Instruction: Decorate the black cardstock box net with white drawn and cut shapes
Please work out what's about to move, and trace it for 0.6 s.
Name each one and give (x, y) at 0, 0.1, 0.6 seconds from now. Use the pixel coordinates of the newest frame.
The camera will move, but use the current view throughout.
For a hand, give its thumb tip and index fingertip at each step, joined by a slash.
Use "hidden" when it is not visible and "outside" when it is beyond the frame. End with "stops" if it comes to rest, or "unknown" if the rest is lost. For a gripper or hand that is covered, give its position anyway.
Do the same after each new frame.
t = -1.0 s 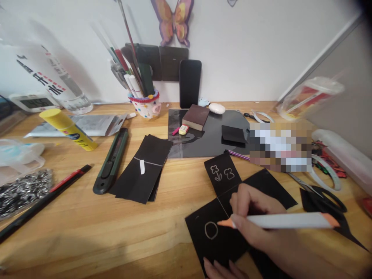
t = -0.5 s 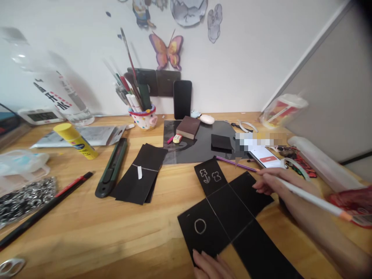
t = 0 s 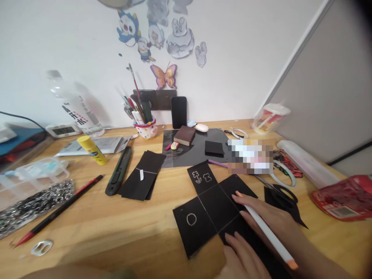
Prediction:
white marker with orange ends: (266, 230) (265, 234) (277, 213)
black cardstock box net: (219, 207) (216, 208) (193, 217)
left hand: (246, 260)/(239, 241) (253, 256)/(242, 234) (240, 257)/(225, 235)
right hand: (248, 214)/(234, 202) (247, 217)/(232, 204) (242, 193)/(231, 191)

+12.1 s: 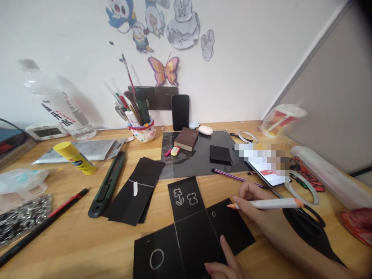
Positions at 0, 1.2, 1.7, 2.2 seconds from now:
white marker with orange ends: (266, 205) hidden outside outside
black cardstock box net: hidden hidden (195, 244) (202, 249)
clear stencil ruler: hidden hidden outside (290, 274)
right hand: (233, 196)/(245, 204) outside outside outside

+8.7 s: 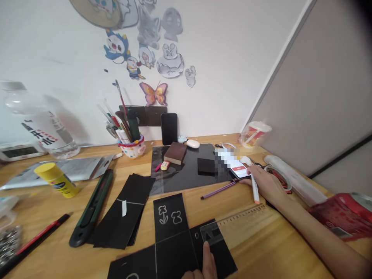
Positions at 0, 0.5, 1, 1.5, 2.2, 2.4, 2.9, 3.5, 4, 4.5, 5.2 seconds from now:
white marker with orange ends: (255, 186) (271, 217) (242, 221) (242, 233) (241, 227) (241, 224) (247, 221) (244, 229) (242, 231) (243, 234) (240, 219)
right hand: (243, 178)/(248, 177) (234, 201)/(231, 217) (213, 218)/(223, 221) (214, 227)/(223, 233) (212, 222)/(223, 229) (213, 222)/(224, 226) (219, 222)/(230, 227) (213, 223)/(224, 230) (213, 224)/(223, 231) (213, 229)/(222, 236) (216, 223)/(224, 226)

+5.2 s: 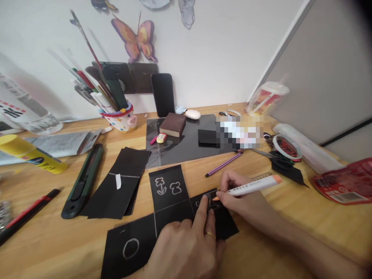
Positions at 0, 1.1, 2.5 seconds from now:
white marker with orange ends: (247, 188) (252, 199) (262, 173)
right hand: (218, 192)/(228, 195) (218, 194)/(229, 201) (229, 167)/(245, 181)

